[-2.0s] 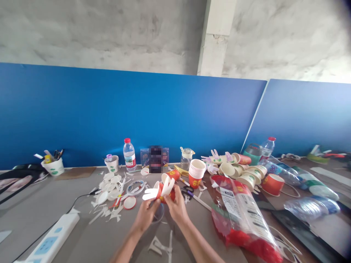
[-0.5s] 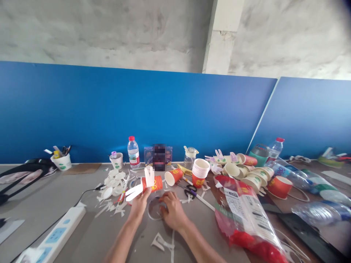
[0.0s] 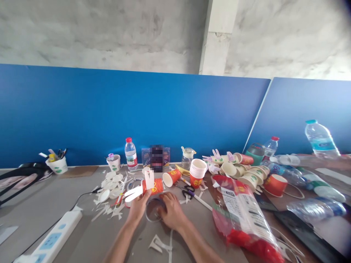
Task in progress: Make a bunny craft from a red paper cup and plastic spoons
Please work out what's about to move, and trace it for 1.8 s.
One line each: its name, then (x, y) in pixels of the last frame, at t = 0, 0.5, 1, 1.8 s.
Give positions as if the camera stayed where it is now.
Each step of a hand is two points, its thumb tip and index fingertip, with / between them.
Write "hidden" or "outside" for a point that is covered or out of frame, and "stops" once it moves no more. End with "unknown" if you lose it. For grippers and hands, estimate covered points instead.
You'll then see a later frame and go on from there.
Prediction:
right hand: (160, 208)/(157, 198) (161, 216)/(157, 200) (159, 217)/(158, 198) (167, 201)/(163, 194)

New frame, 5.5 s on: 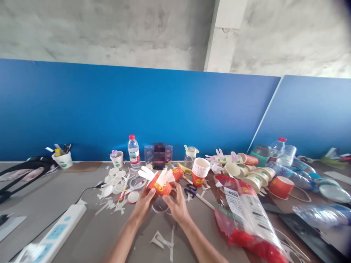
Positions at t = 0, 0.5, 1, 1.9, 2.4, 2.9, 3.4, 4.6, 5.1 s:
red paper cup with white bunny ears: (161, 184) (142, 176) (159, 188) (156, 186) stops
white marker with purple end: (203, 200) (203, 200) (203, 200) (184, 199) (174, 199) (172, 200) (162, 197) (176, 193) (167, 189)
purple marker cap: (192, 191) (192, 191) hidden hidden (171, 186) (171, 186) (158, 193) hidden hidden
left hand: (154, 186)/(156, 178) (138, 178)/(138, 175) (152, 185)/(154, 185) (151, 187)/(151, 185) (151, 189)/(152, 184) (146, 186)/(147, 183) (163, 195)/(165, 192) (146, 183)/(148, 187) unknown
right hand: (164, 194)/(169, 184) (172, 189)/(170, 185) (187, 192)/(186, 186) (194, 196)/(190, 184) (170, 189)/(170, 189) (168, 191)/(168, 191) (162, 201)/(157, 198) (174, 185)/(173, 179) (172, 189)/(168, 184)

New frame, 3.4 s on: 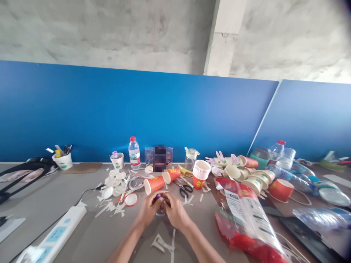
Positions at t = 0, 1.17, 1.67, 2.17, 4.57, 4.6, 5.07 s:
red paper cup with white bunny ears: (155, 184) (155, 185) (156, 186) (157, 188) (163, 196) (163, 196) (163, 200)
white marker with purple end: (163, 199) (176, 195) (168, 191) (180, 200) (171, 215) (171, 215) (170, 211)
purple marker cap: (159, 196) hidden hidden (146, 195) (150, 196) stops
left hand: (164, 197)/(165, 194) (147, 185)/(148, 189) unknown
right hand: (163, 203)/(158, 200) (175, 187)/(174, 181) (173, 191)/(168, 186) (174, 188)/(173, 187) (164, 206)/(156, 199) (164, 206)/(156, 199) (164, 202)/(160, 196)

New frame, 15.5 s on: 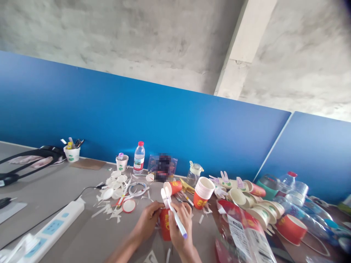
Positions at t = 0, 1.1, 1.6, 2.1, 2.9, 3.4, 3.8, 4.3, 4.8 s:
white marker with purple end: (179, 223) (182, 225) (181, 227) (181, 227) (185, 224) (188, 223) (187, 223) (184, 225) (181, 223)
right hand: (172, 210)/(168, 206) (174, 210)/(170, 206) (174, 211)/(171, 206) (173, 211)/(170, 207) (176, 210)/(172, 211) (178, 208)/(173, 210) (178, 208)/(173, 209) (175, 210)/(171, 214) (173, 211)/(169, 211)

